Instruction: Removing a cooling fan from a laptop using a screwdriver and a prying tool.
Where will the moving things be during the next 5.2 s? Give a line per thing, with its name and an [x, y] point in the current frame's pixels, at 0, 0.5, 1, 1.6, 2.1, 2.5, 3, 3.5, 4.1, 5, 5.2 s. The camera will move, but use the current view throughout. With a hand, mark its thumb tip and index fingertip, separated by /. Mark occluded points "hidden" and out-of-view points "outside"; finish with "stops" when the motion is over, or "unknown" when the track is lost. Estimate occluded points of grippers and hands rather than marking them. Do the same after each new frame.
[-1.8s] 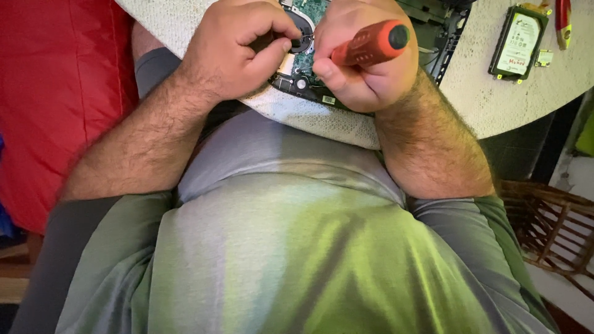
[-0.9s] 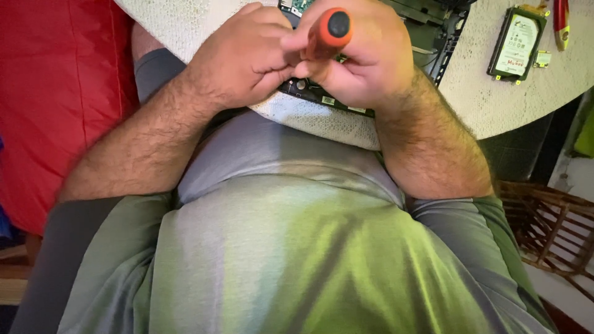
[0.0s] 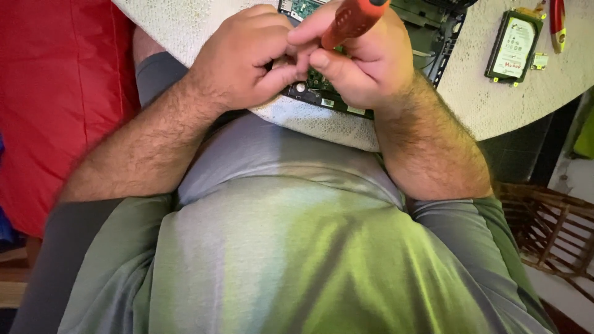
orange-handled screwdriver: [338, 33] [336, 34] [344, 38] [376, 24] [451, 23] [304, 62] [286, 75] [523, 50] [556, 53] outside outside
left hand: [308, 63]/[298, 68] [288, 49]/[298, 54] [282, 52]/[297, 52] [294, 70]/[305, 58] [305, 55]/[301, 60] [284, 46]/[284, 46] [281, 40]/[273, 43] [301, 67]/[302, 60] [303, 67]/[306, 56] stops
right hand: [313, 53]/[293, 35] [314, 52]/[293, 34] [319, 54]/[296, 36] [342, 42]/[323, 22] [393, 33]/[375, 15] [284, 51]/[299, 60] [284, 49]/[292, 44] [487, 50]/[475, 41] [527, 70]/[531, 71] outside [566, 80]/[555, 78]

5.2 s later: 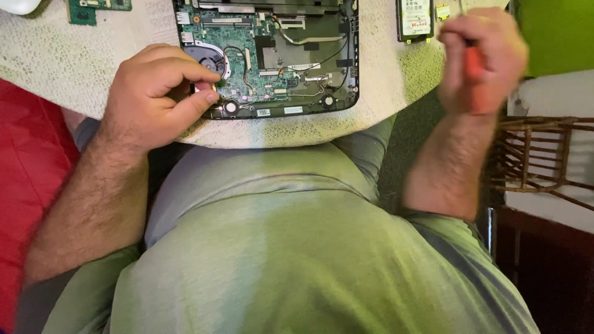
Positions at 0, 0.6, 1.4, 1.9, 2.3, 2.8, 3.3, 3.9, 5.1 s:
orange-handled screwdriver: [472, 60] [356, 52] stops
green laptop motherboard: [241, 58] [241, 58] [241, 58] [240, 55] [241, 49] [244, 44] [247, 42] [257, 35] [278, 69]
left hand: [218, 88]/[216, 77] [217, 86]/[217, 76] [218, 86]/[214, 73] [212, 85]/[214, 71] [222, 96]/[213, 71] [232, 99]/[216, 79] [227, 104]/[220, 84] [225, 97]/[214, 59] [210, 81]/[192, 44]
right hand: [449, 27]/[442, 27] [382, 47]/[368, 31] [298, 85]/[282, 69] [293, 88]/[276, 61] [298, 72]/[278, 58] [300, 79]/[287, 55] [298, 65]/[290, 49] [301, 51]/[301, 36] [326, 69]/[320, 85]

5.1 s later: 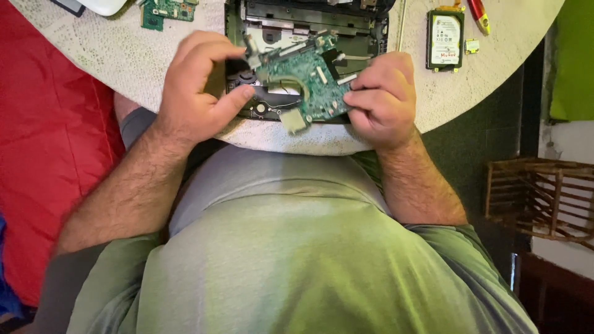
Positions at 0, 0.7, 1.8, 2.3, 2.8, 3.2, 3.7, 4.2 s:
green laptop motherboard: [314, 82] [302, 101] hidden hidden hidden outside outside hidden
left hand: [252, 86]/[241, 54] [264, 130]/[258, 99] unknown
right hand: [357, 87]/[350, 100] [338, 106]/[350, 106] [326, 95]/[332, 98] [324, 100]/[329, 101] [324, 102]/[328, 101] [325, 100]/[328, 100] [376, 97]/[381, 94] [365, 101]/[378, 85]

